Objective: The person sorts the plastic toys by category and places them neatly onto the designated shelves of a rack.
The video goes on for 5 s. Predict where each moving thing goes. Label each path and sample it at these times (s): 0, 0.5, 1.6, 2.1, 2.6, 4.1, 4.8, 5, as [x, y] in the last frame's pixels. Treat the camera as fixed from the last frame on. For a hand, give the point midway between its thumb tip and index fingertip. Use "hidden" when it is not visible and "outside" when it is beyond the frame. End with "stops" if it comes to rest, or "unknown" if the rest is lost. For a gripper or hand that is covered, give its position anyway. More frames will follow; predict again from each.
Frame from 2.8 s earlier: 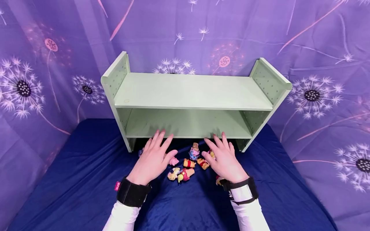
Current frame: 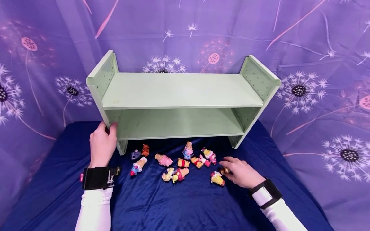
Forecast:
brown owl figurine: [224, 171] hidden hidden hidden hidden [164, 135] [131, 121] [128, 122]
right hand: [225, 169] [222, 174] [226, 176] [226, 175] [220, 170] [162, 139] [130, 125] [128, 125]

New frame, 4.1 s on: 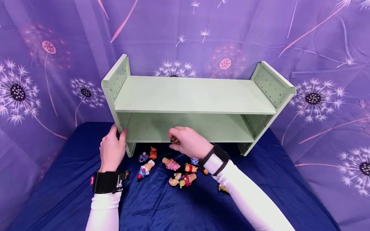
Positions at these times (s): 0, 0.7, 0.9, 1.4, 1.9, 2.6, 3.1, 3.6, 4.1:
brown owl figurine: [174, 139] [141, 124] [138, 124] [137, 124] [138, 124] [141, 125] stops
right hand: [172, 144] [140, 128] [138, 127] [138, 126] [139, 126] [138, 121] [166, 134] [196, 140] [202, 153]

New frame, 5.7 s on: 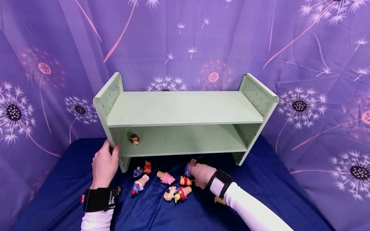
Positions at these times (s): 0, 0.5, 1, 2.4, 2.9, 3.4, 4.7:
right hand: [199, 181] [200, 184] [199, 184] [156, 141] [149, 138] [147, 134] [140, 135]

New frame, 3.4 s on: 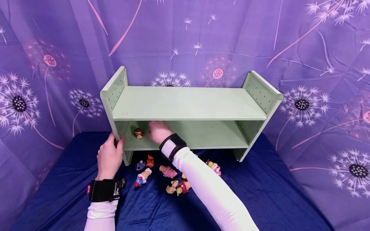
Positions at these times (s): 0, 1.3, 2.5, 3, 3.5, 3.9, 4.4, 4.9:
right hand: [151, 130] [145, 130] [199, 148] [215, 151] [207, 157] [190, 170] [192, 176] [192, 177]

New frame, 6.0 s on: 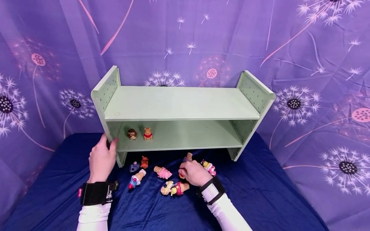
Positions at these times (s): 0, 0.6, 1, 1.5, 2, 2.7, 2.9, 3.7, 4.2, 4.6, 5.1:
Winnie the Pooh figurine with pink front: [182, 175] [183, 174] [184, 176] [183, 160] [172, 139] [165, 133] stops
right hand: [182, 172] [184, 176] [189, 178] [184, 159] [172, 141] [167, 135] [166, 135] [166, 134] [162, 131] [162, 127] [163, 142]

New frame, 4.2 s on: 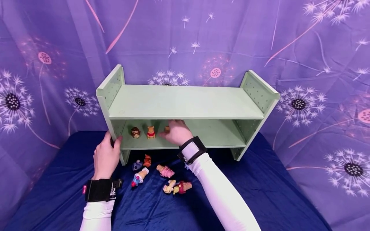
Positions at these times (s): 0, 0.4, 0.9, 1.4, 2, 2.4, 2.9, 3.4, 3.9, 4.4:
pale yellow rabbit figurine: [169, 187] [169, 187] [169, 187] [169, 187] [171, 185] [172, 184] [173, 183] [174, 180] hidden hidden
right hand: [165, 130] [165, 126] [166, 141] [160, 177] [164, 193] [164, 198] [163, 201] [165, 196] [167, 193] [168, 189]

